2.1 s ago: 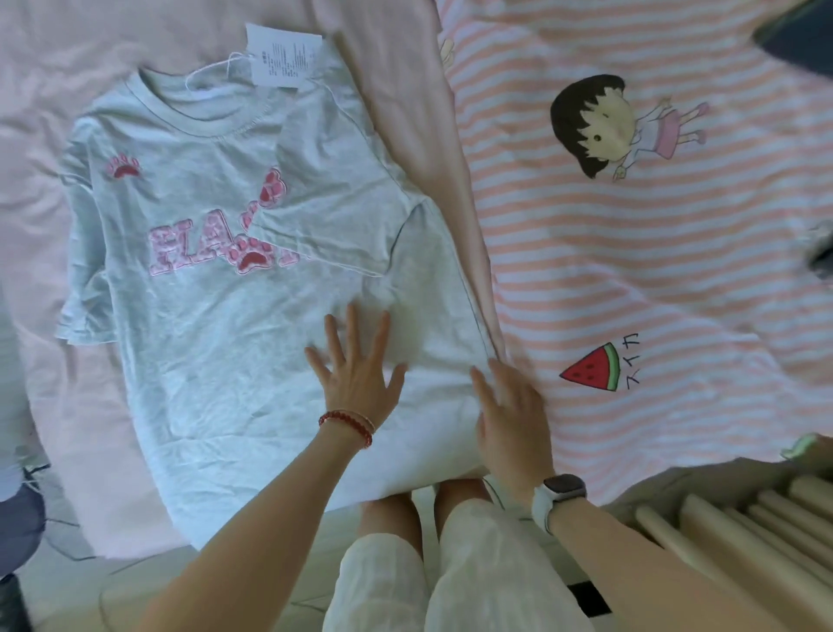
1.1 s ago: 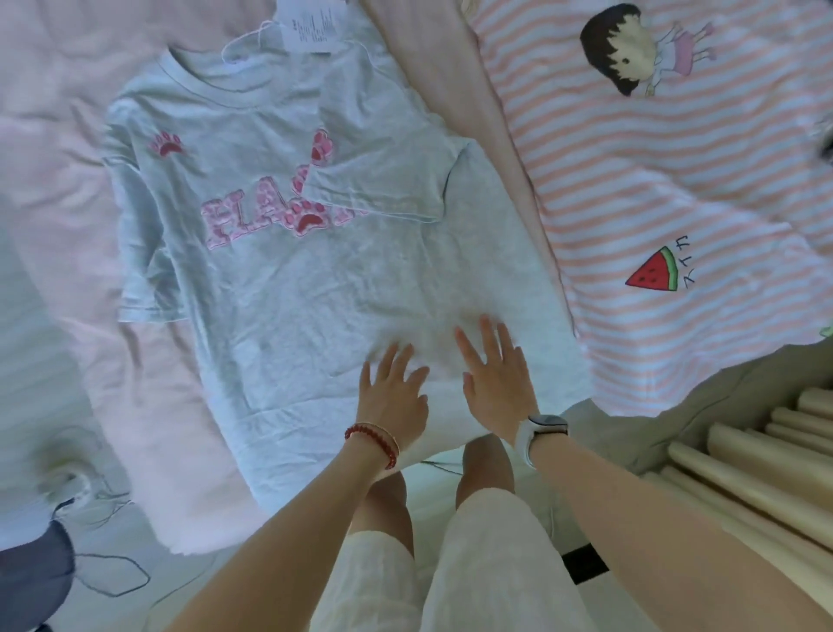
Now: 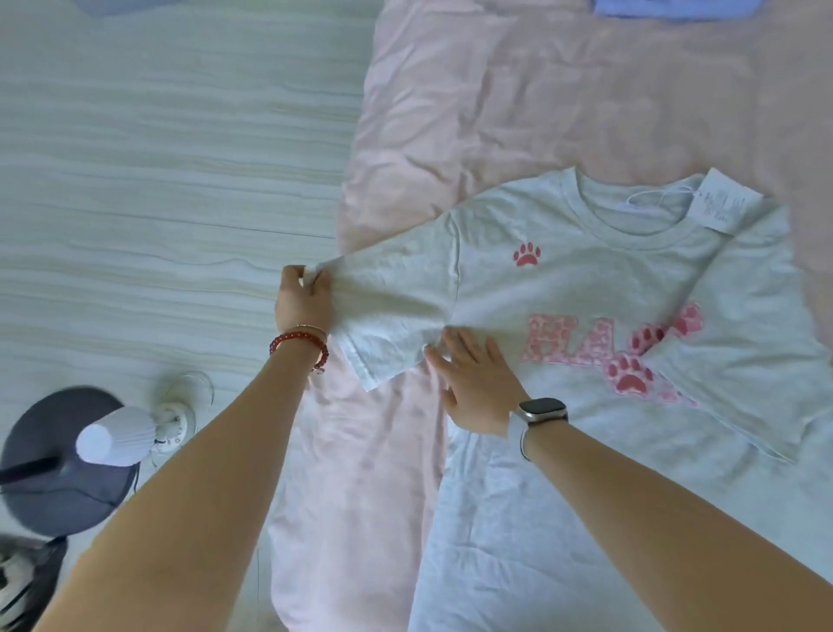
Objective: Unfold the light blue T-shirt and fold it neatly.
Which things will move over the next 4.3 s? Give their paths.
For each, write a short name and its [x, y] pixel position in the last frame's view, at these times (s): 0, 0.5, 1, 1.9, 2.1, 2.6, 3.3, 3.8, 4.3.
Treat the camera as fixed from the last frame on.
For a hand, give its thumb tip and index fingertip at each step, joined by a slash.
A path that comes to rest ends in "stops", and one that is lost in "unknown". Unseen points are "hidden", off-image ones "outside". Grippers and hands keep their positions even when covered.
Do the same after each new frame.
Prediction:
light blue T-shirt: [625, 417] [647, 437] [653, 447] [656, 410] [656, 410] [652, 393] [679, 533] [647, 541] [642, 532]
left hand: [316, 274]/[312, 277] [499, 333]/[488, 304] [510, 382]/[500, 366] [597, 371]/[581, 330] [576, 291]/[569, 258] [564, 217]/[544, 191] [601, 484]/[597, 449] [586, 545]/[556, 532] [558, 405]/[536, 361]
right hand: [440, 377]/[427, 341] [583, 300]/[559, 307] [657, 335]/[667, 313] [639, 381]/[637, 347] [726, 303]/[710, 275] [722, 238]/[737, 198] outside [796, 581]/[780, 567] [732, 420]/[719, 375]

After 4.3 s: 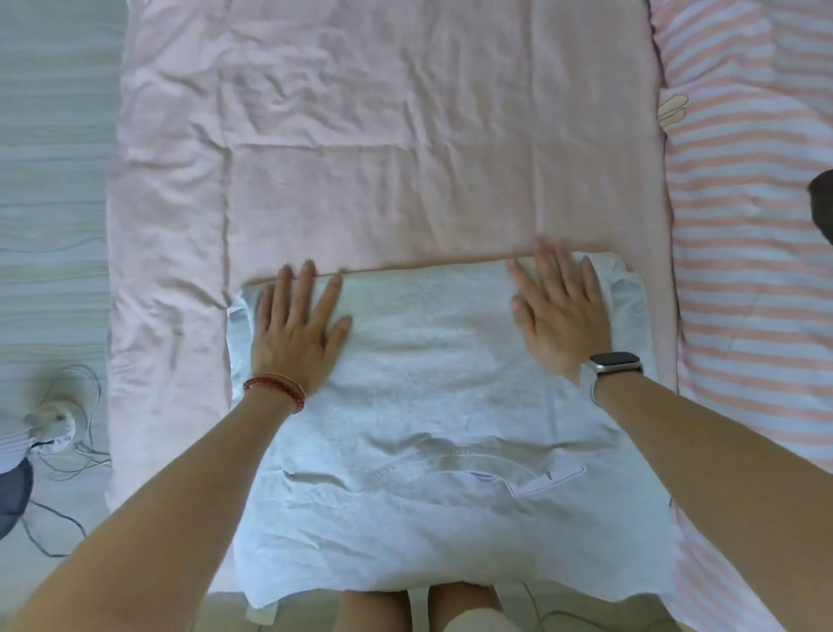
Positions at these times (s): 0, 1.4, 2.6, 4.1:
light blue T-shirt: [445, 424] [434, 342] [429, 341] [336, 341]
left hand: [347, 315]/[332, 277] [261, 447]/[290, 417] [441, 376]/[432, 326] [253, 317]/[212, 309]
right hand: [515, 300]/[511, 260] [628, 433]/[599, 403] [615, 331]/[628, 335] [348, 349]/[352, 312]

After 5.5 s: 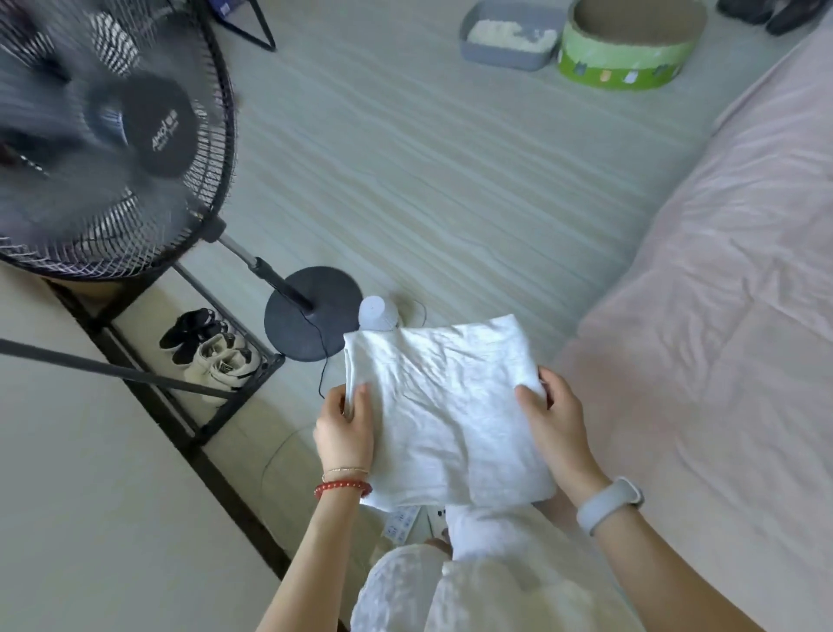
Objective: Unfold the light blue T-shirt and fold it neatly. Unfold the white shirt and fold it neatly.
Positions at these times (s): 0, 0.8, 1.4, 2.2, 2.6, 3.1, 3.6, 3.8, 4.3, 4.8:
light blue T-shirt: [445, 414] [616, 119] outside outside outside outside stops
left hand: [357, 383]/[354, 415] [568, 51]/[559, 71] outside outside outside outside outside outside [768, 305]/[761, 367] outside
right hand: [519, 387]/[520, 373] [700, 117]/[706, 102] outside outside outside outside outside outside [603, 300]/[598, 333] outside

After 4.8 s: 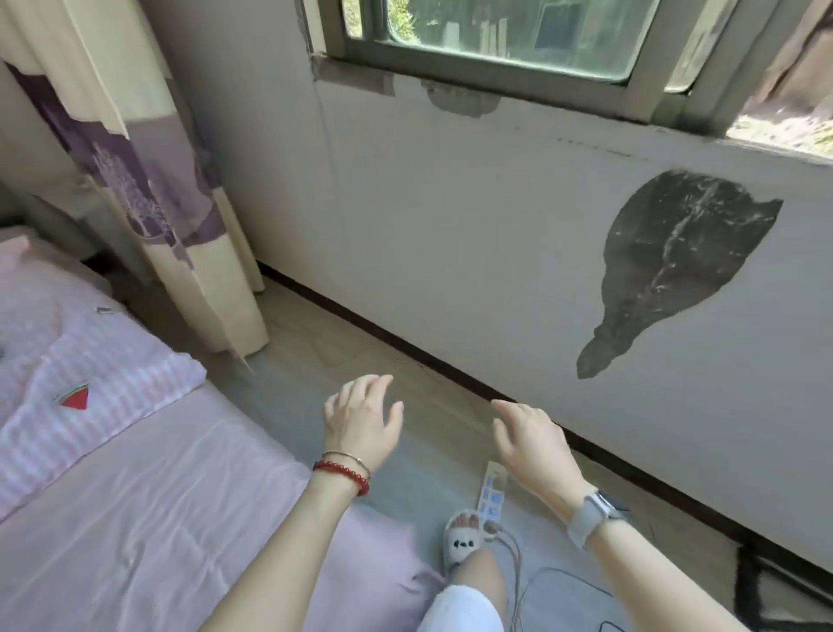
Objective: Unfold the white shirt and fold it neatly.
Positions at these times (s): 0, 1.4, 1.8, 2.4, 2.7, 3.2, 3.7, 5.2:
left hand: [399, 399]/[391, 375] outside outside outside outside outside [27, 379]/[42, 387] outside
right hand: [499, 417]/[492, 396] [47, 181]/[26, 184] outside outside outside outside outside outside

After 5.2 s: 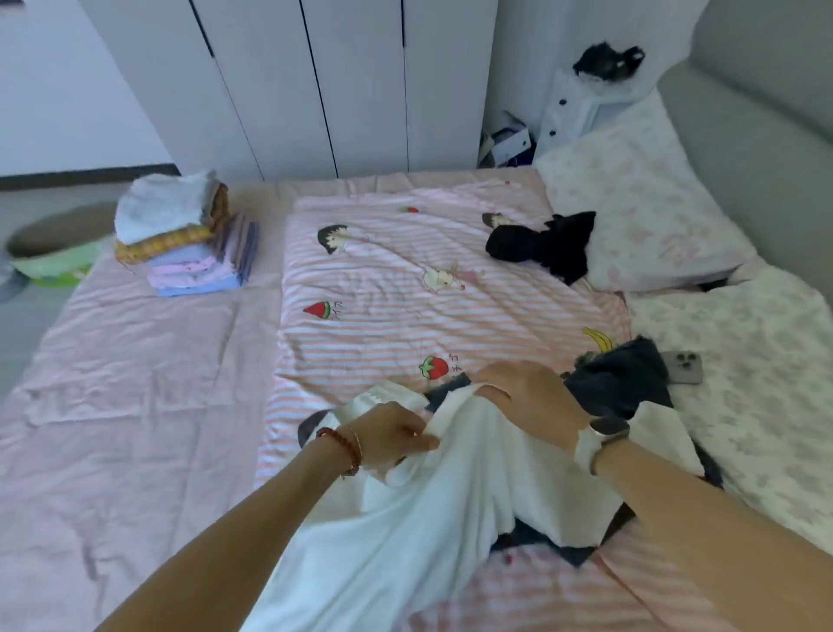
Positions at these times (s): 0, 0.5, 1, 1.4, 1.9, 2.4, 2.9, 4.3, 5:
white shirt: [456, 495] [417, 150] [395, 91] [374, 140] [279, 157] [314, 270] [326, 321] hidden [360, 460]
left hand: [439, 438]/[413, 447] outside outside outside outside outside [66, 71]/[78, 98] unknown
right hand: [476, 379]/[470, 381] outside outside outside outside [446, 32]/[391, 12] [449, 156]/[415, 144] unknown

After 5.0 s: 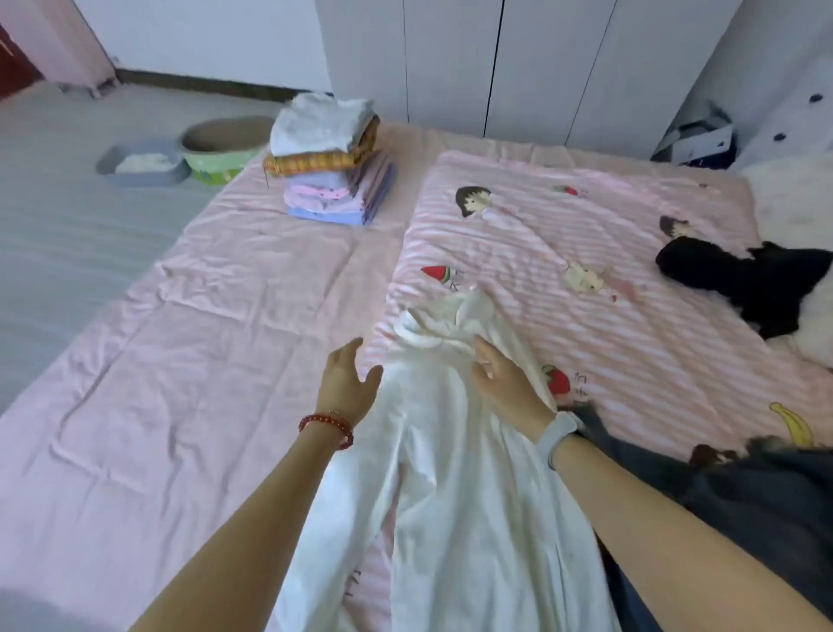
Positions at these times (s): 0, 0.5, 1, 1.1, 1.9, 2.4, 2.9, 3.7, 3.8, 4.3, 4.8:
white shirt: [456, 476] [446, 487] [443, 479] [434, 472] [431, 490] [434, 513] [436, 506] [442, 493] [438, 476] [440, 468] [436, 468]
left hand: [378, 368]/[358, 340] [312, 436]/[304, 459] [318, 443]/[310, 455] [345, 481]/[335, 511] [345, 581]/[339, 592] outside [315, 631]/[291, 590] [402, 363]/[411, 347] [412, 351]/[413, 353] [433, 315]/[424, 306] [448, 330]/[446, 343]
right hand: [470, 362]/[472, 333] [437, 486]/[446, 469] [444, 479]/[457, 455] [457, 494]/[474, 468] [471, 630]/outside outside outside [421, 443]/[438, 421] [437, 435]/[439, 433] [462, 417]/[460, 410] [533, 460]/[541, 455]

